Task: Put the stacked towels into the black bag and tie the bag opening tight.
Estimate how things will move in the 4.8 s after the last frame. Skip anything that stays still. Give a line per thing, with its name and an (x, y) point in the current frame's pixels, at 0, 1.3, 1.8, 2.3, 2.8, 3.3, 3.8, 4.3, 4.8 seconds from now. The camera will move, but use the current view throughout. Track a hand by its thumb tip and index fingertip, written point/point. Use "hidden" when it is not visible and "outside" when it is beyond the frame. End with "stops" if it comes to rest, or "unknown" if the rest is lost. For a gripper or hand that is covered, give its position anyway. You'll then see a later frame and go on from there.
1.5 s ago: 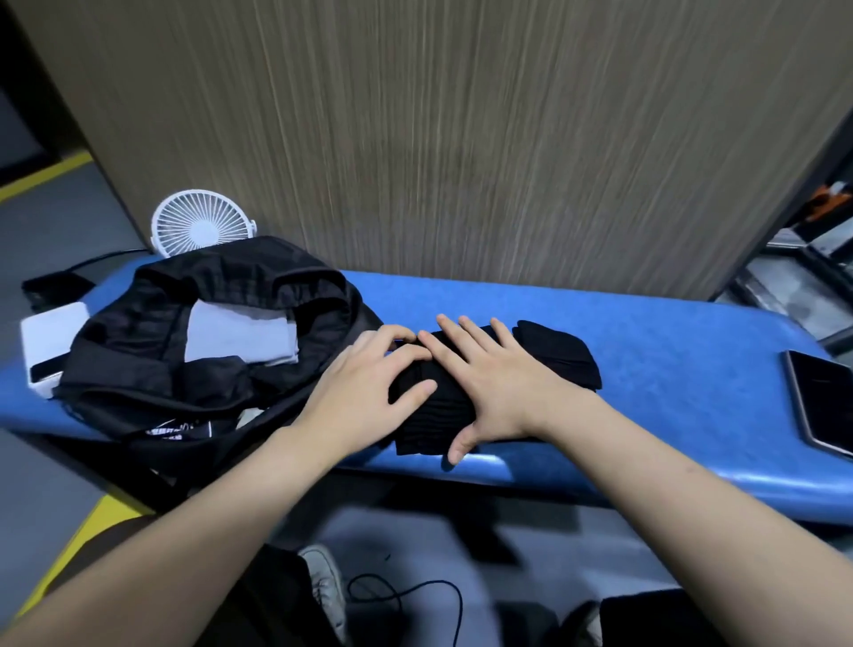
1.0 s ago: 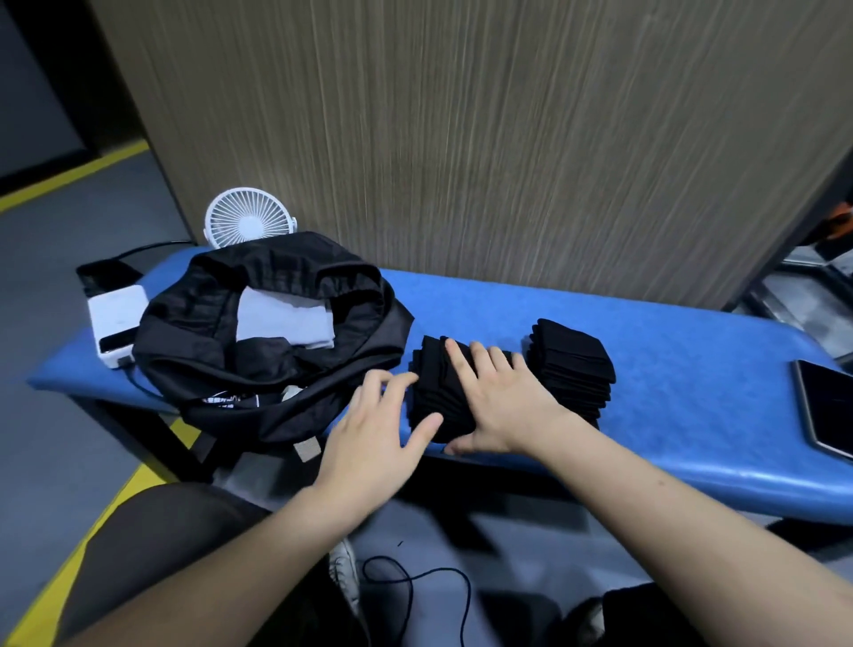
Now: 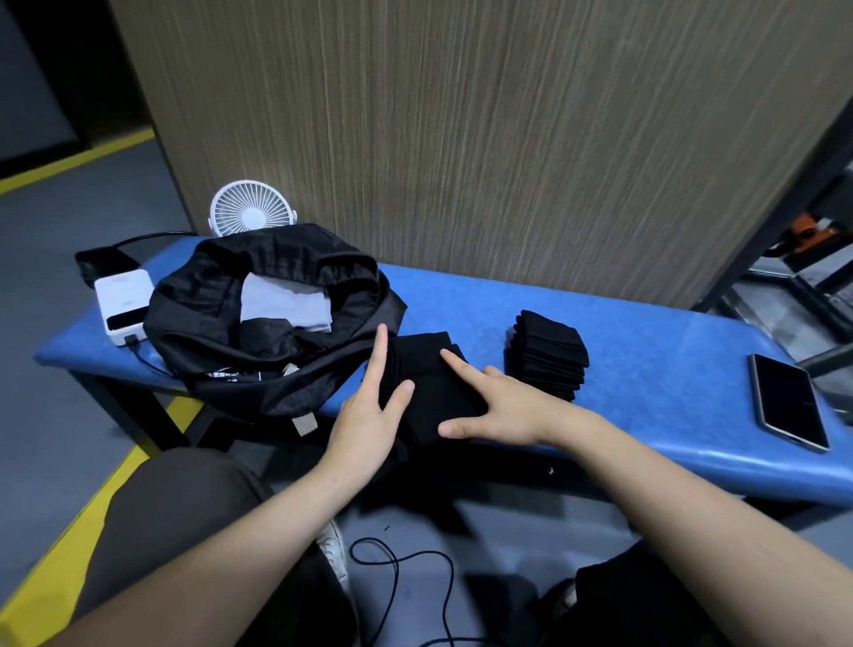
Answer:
stack of folded black towels: (426, 387) (319, 295) (248, 219) (258, 293) (262, 287) (272, 286) (278, 301) (268, 283) (272, 290)
black drawstring bag: (273, 334) (273, 334) (273, 334) (273, 334) (273, 330) (284, 332) (298, 332) (278, 319) (301, 333)
left hand: (410, 379)/(379, 319) (286, 294)/(287, 231) (211, 218)/(236, 198) (237, 301)/(245, 267) (234, 300)/(251, 268) (250, 281)/(261, 273) (251, 295)/(263, 282) (253, 266)/(263, 247) (267, 306)/(266, 254)
right hand: (436, 425)/(442, 345) (331, 318)/(334, 285) (254, 233)/(254, 203) (273, 293)/(267, 276) (293, 228)/(291, 240) (307, 222)/(300, 222) (293, 244)/(274, 246) (261, 228)/(263, 207) (258, 298)/(263, 245)

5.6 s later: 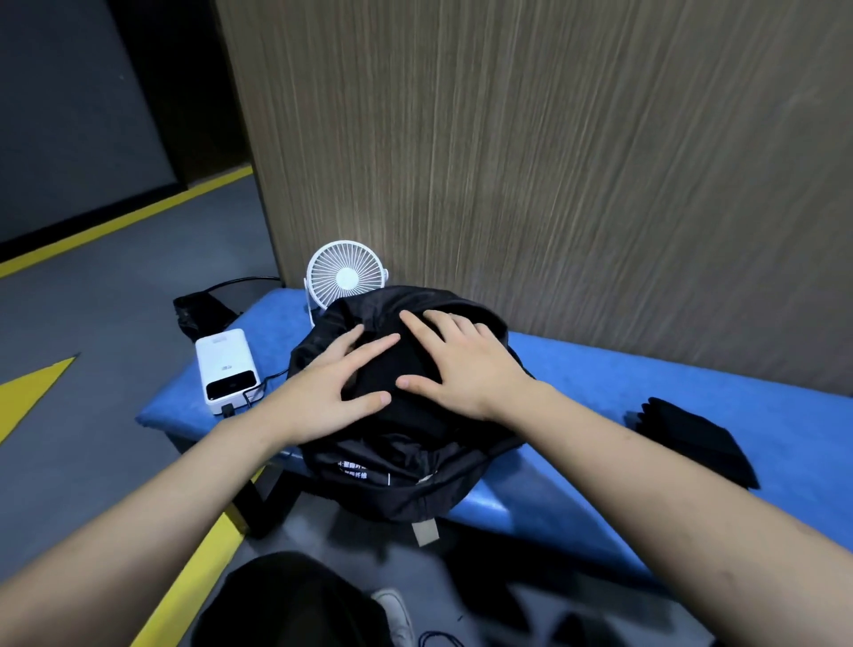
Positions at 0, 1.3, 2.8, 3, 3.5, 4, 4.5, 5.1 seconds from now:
stack of folded black towels: (696, 440) (683, 476) (610, 525) (605, 525) (619, 511) (526, 431) (400, 338) (382, 355)
left hand: (390, 396)/(398, 335) (686, 448)/(682, 413) (629, 515)/(623, 539) (622, 523)/(596, 529) (639, 524)/(577, 468) (506, 415)/(526, 363) (391, 332)/(400, 297) (364, 387)/(339, 336)
right hand: (404, 377)/(410, 309) (685, 517)/(690, 416) outside/(628, 491) (642, 619)/(626, 512) (655, 531)/(653, 457) (537, 420)/(529, 368) (391, 364)/(399, 297) (377, 380)/(394, 312)

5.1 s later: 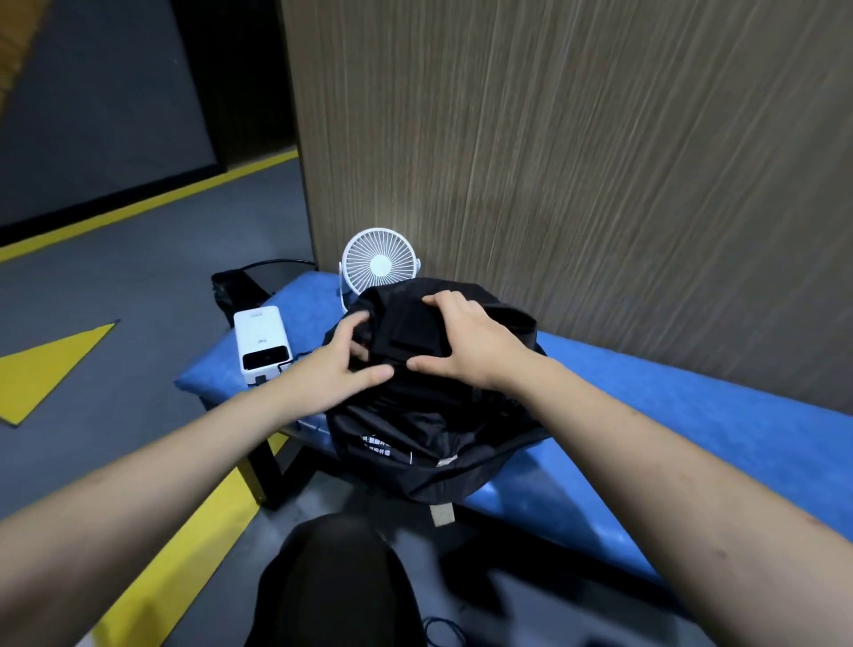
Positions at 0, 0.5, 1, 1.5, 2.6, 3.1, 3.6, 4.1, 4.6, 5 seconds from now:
black drawstring bag: (429, 400) (423, 404) (430, 404) (430, 387) (442, 391) (446, 395) (460, 386) (465, 389) (476, 400) (509, 403)
left hand: (395, 369)/(373, 319) (346, 454)/(367, 410) (380, 399)/(404, 389) (362, 322)/(362, 306) (365, 283)/(379, 284) (360, 294)/(371, 300) (370, 268)/(382, 274) (428, 305)/(439, 260) (516, 329)/(540, 233) (608, 349)/(638, 252)
right hand: (407, 364)/(427, 300) (404, 366)/(424, 302) (398, 364)/(419, 301) (418, 363)/(413, 298) (418, 350)/(416, 327) (447, 399)/(445, 386) (519, 256)/(561, 276) (534, 306)/(574, 266) (529, 362)/(502, 278) (637, 316)/(659, 300)

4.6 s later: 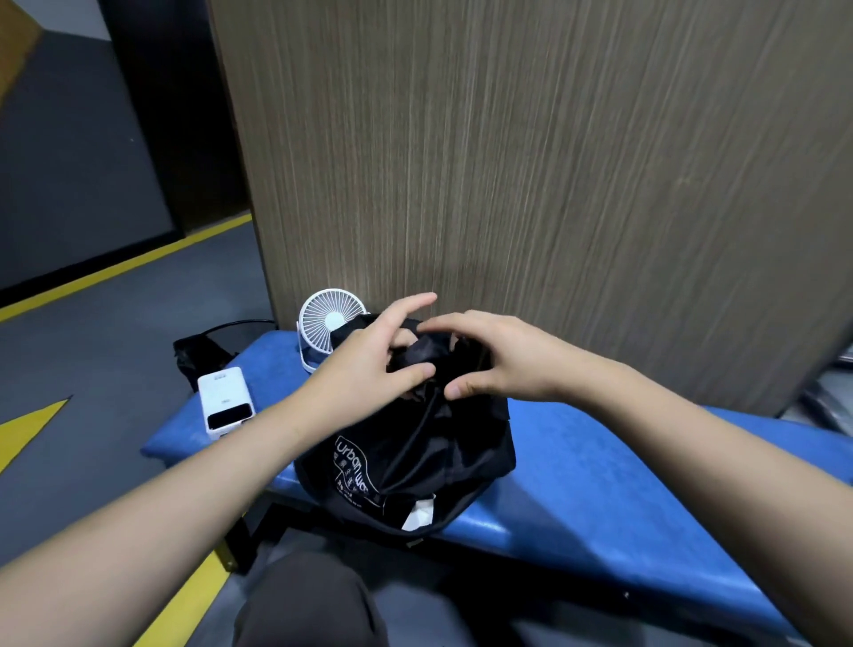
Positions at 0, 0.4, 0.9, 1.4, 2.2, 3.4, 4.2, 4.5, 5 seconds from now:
black drawstring bag: (411, 430) (440, 427) (499, 403) (522, 425) (512, 438) (502, 456) (504, 466) stops
left hand: (432, 368)/(441, 294) (499, 377)/(511, 303) (654, 375)/(676, 309) (557, 365)/(565, 273) (558, 353)/(580, 319) (519, 369)/(562, 339) (662, 400)/(655, 331) (718, 393)/(692, 357) (686, 392)/(653, 389)
right hand: (445, 393)/(420, 329) (525, 349)/(531, 337) (666, 304)/(659, 308) (675, 334)/(669, 334) (590, 325)/(606, 343) (702, 374)/(704, 356) (679, 374)/(707, 363) (687, 376)/(715, 361) (693, 408)/(720, 392)

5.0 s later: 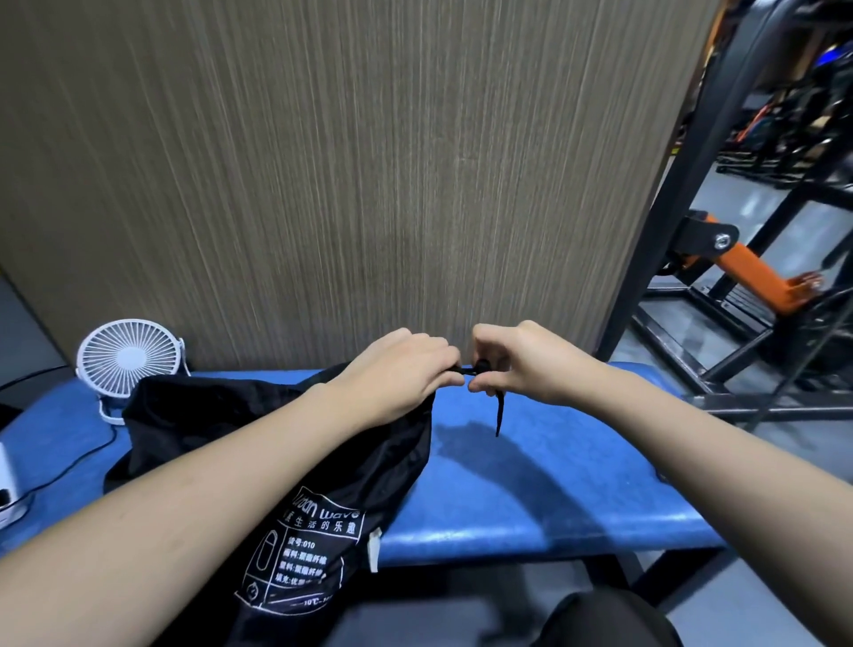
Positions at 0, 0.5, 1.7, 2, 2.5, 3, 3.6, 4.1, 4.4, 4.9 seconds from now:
black drawstring bag: (287, 496) (283, 504) (285, 492) (277, 498) (266, 503) (255, 514) (261, 515) (269, 517) stops
left hand: (463, 373)/(441, 374) (434, 374)/(409, 380) (384, 364)/(367, 367) (380, 373)/(361, 374) (342, 377)/(326, 376) (311, 379)/(293, 378) (328, 373)/(310, 370) (344, 372)/(325, 369) (369, 371)/(347, 370) (372, 384)/(349, 380)
right hand: (470, 387)/(488, 367) (502, 369)/(514, 372) (387, 384)/(393, 397) (413, 368)/(429, 379) (496, 370)/(514, 369) (610, 359)/(636, 359) (582, 391)/(587, 382) (499, 390)/(483, 390) (408, 397)/(397, 385) (385, 381)/(404, 388)

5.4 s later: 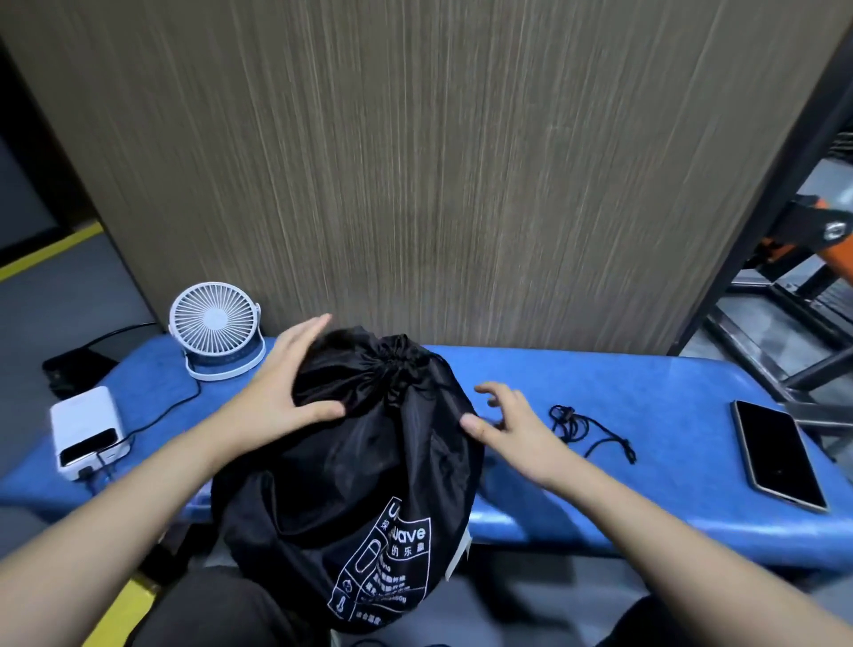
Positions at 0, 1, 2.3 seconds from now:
black drawstring bag: (349, 478) (261, 384) (252, 434)
left hand: (347, 407)/(333, 321) (239, 337)/(232, 302) (239, 424)/(246, 367)
right hand: (458, 423)/(471, 395) (280, 369)/(298, 330) (290, 441)/(288, 367)

